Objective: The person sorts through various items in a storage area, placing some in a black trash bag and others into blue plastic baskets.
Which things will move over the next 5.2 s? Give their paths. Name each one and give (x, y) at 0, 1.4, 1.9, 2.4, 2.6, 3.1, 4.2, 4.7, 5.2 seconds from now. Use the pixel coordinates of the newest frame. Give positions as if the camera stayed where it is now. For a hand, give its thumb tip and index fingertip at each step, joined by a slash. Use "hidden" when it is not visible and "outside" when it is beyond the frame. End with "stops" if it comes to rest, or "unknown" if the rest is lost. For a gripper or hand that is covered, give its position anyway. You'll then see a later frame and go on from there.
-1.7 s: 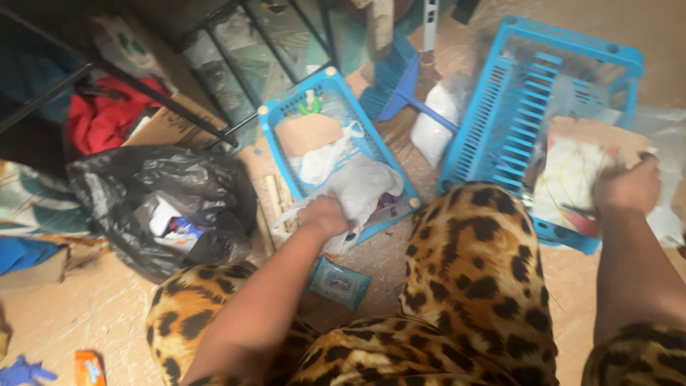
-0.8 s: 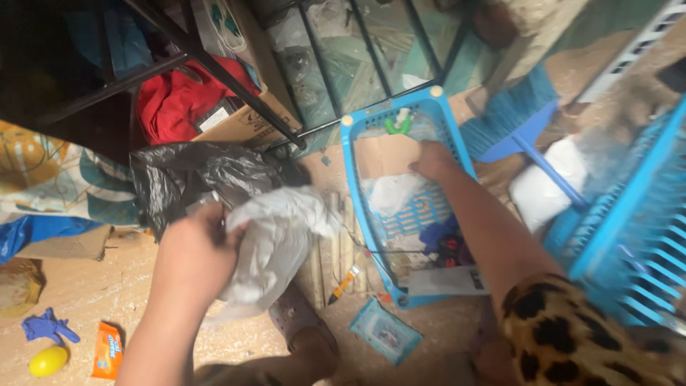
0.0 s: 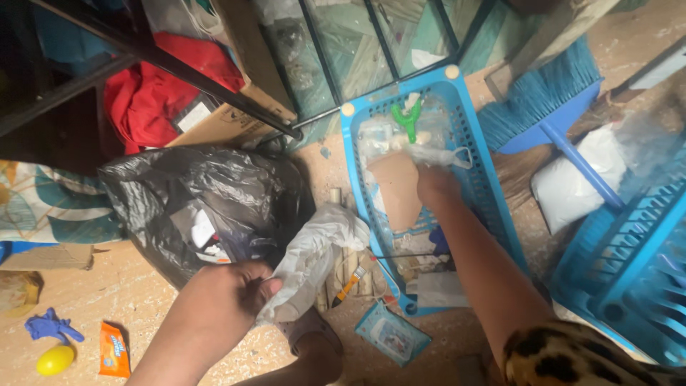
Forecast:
white plastic shopping bag: (311, 257) (309, 265) (301, 274) (320, 338) (326, 350) (331, 347) (309, 337) (308, 321) (314, 312)
brown cardboard piece: (397, 188) (399, 194) (402, 183) (346, 278) (344, 258) (316, 267) (299, 253) (296, 235) (275, 213)
white face mask: (434, 157) (430, 177) (421, 202) (405, 247) (393, 279) (410, 211) stops
left hand: (282, 283)/(271, 282) (284, 289)/(271, 258) (288, 292)/(282, 247) (335, 248)/(351, 225) (334, 256)/(344, 220) (288, 294)/(310, 250) (282, 285)/(288, 232) (291, 241)/(298, 196) (299, 229)/(305, 198)
right hand: (424, 180)/(422, 176) (424, 158)/(422, 151) (410, 151)/(412, 149) (380, 303)/(390, 301) (419, 248)/(426, 218) (415, 176)/(410, 181) (419, 170)/(416, 169) unknown

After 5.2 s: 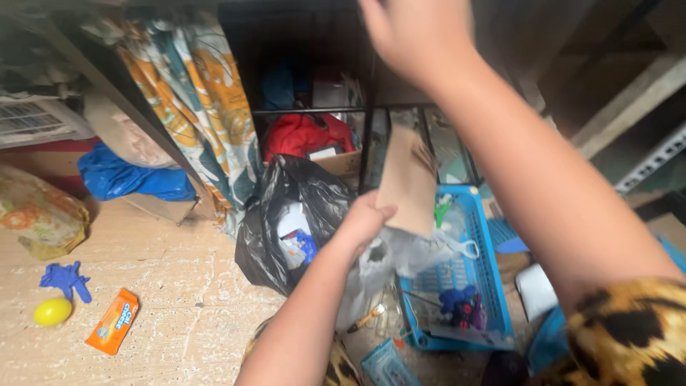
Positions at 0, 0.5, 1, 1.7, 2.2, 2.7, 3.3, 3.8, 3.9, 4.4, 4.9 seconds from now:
white plastic shopping bag: (377, 268) (379, 261) (414, 267) (415, 237) (426, 274) (436, 270) (415, 284) (431, 297) (435, 301) (429, 284) (446, 291)
brown cardboard piece: (407, 180) (499, 198) outside hidden hidden hidden hidden outside stops
clear plastic packet with white label: hidden hidden hidden hidden hidden hidden (406, 294) (488, 279) (493, 264) (492, 261) (511, 255)
left hand: (395, 208)/(400, 196) (409, 227)/(404, 206) (395, 205)/(416, 181) (400, 202)/(421, 172) (405, 246)/(400, 243) (427, 259)/(435, 243) (405, 266)/(404, 223) (454, 247)/(448, 249) (462, 253)/(463, 248) (458, 237)/(458, 233) (469, 241)/(463, 228)
right hand: (394, 42)/(401, 30) (521, 208)/(520, 198) outside (436, 240)/(440, 234) (449, 255)/(452, 255) (380, 274)/(379, 263) (403, 296)/(405, 289) (460, 281)/(451, 250) (463, 281)/(462, 242) (475, 256)/(473, 237) (495, 253)/(474, 250)

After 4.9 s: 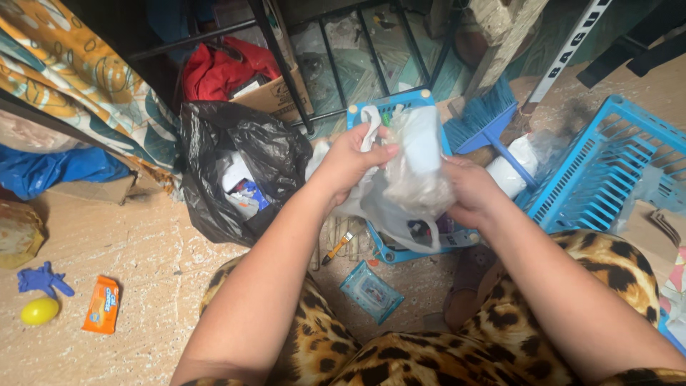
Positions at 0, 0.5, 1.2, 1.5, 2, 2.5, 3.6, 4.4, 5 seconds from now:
white plastic shopping bag: (386, 209) (385, 217) (383, 198) (360, 200) (329, 211) (334, 223) (342, 214) (343, 193) (339, 186)
clear plastic packet with white label: (416, 161) (448, 154) (651, 231) (633, 228) stops
white face mask: (396, 161) (396, 161) (396, 161) (396, 161) (396, 161) (389, 160) (326, 163) hidden hidden
clear plastic bag of small bits: (381, 136) (381, 136) (381, 136) (381, 136) (381, 136) (381, 136) (381, 136) (389, 153) (409, 156)
left hand: (397, 150)/(392, 137) (425, 160)/(423, 120) (379, 148)/(394, 118) (343, 155)/(359, 136) (307, 168)/(303, 134) (287, 216)/(289, 182) (306, 190)/(299, 167) (301, 193)/(293, 168) (300, 185)/(298, 162)
right hand: (430, 155)/(411, 157) (467, 151)/(442, 138) (678, 228)/outside (601, 162)/(597, 153) (317, 181)/(317, 165) (389, 161)/(392, 150) (325, 196)/(315, 188) (397, 149)/(408, 147) (434, 156)/(439, 152)

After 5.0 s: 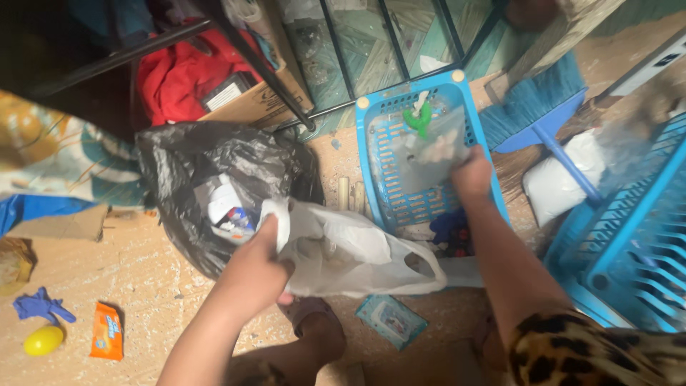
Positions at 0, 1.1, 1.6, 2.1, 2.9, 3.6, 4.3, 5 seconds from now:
white plastic shopping bag: (343, 252) (312, 271) (292, 150) (199, 212) (208, 194) (220, 175) (212, 174) (237, 221)
green Y-shaped toy: (419, 120) (419, 120) (419, 120) (419, 120) (423, 125) (506, 176) stops
flat dark blue toy figure: (448, 225) (448, 225) (448, 225) (448, 225) (448, 225) (448, 225) (439, 223) (416, 153)
left hand: (290, 259)/(288, 214) (298, 248)/(295, 191) (221, 238)/(212, 226) (149, 259)/(85, 228) (238, 220)/(233, 206) (246, 213)/(225, 188) (227, 225)/(210, 200) (390, 377)/(375, 316)
right hand: (461, 161)/(468, 156) (326, 276)/(341, 202) (321, 158)/(310, 150) (229, 220)/(220, 199) (417, 141)/(415, 138) (431, 170)/(448, 148) (446, 238)/(447, 209) (445, 253)/(441, 241)

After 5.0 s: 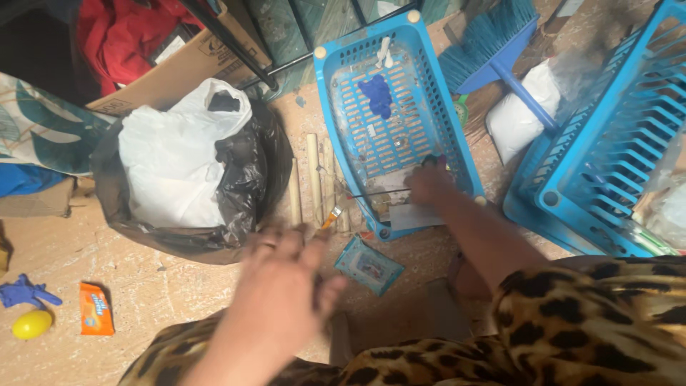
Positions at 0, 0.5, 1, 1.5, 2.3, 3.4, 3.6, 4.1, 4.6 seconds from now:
black and red remote control with antenna: (431, 172) (452, 106) (473, 117) (478, 144) stops
flat white foil pouch: (415, 217) (415, 217) (415, 217) (402, 207) (356, 139) (248, 179) (171, 182) (190, 190) (190, 190)
crumpled dirty wrapper: hidden hidden hidden hidden (404, 209) (382, 190) (396, 186) (382, 191) (312, 136)
left hand: (340, 286)/(324, 236) (327, 251)/(314, 205) (333, 252)/(319, 206) (333, 243)/(316, 198) (334, 185)/(291, 151) (235, 196)/(224, 193) (154, 194)/(142, 193) (161, 203)/(137, 199) (146, 223)/(144, 218)
right hand: (416, 195)/(413, 184) (462, 89)/(462, 90) (493, 96)/(493, 93) (428, 217)/(411, 184) (374, 135)/(357, 129) (395, 188)/(398, 184) (401, 186)/(410, 179) (388, 198)/(385, 177) (322, 146)/(317, 139)

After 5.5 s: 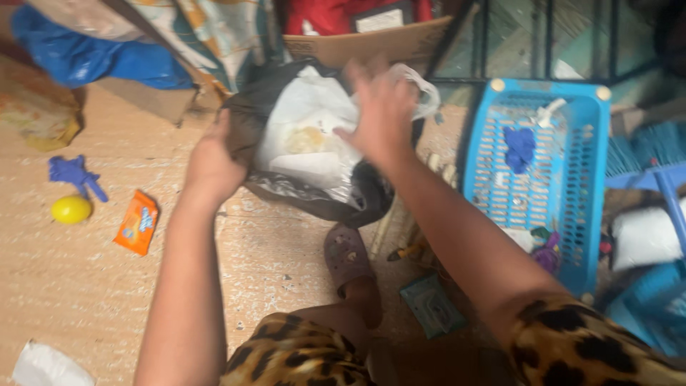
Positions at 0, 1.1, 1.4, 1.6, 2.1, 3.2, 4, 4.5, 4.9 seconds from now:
white plastic shopping bag: (311, 113) (365, 112) (311, 127) (306, 127) (313, 125) (325, 131) stops
folded printed paper: (519, 240) (519, 240) (519, 240) (519, 240) (504, 250) (507, 249) (501, 252) (505, 250) (481, 180)
left hand: (241, 153)/(222, 106) (326, 134)/(331, 97) (351, 177)/(355, 142) (352, 176)/(338, 156) (385, 181)/(373, 152) (391, 188)/(382, 154) (387, 190)/(377, 157) (383, 193)/(388, 165) (260, 171)/(258, 144)
right hand: (331, 137)/(340, 93) (506, 251)/(507, 219) (498, 268)/(497, 227) (509, 266)/(505, 230) (523, 286)/(499, 229) (520, 285)/(500, 250) (521, 271)/(509, 244) (513, 263)/(502, 241) (498, 194)/(485, 175)

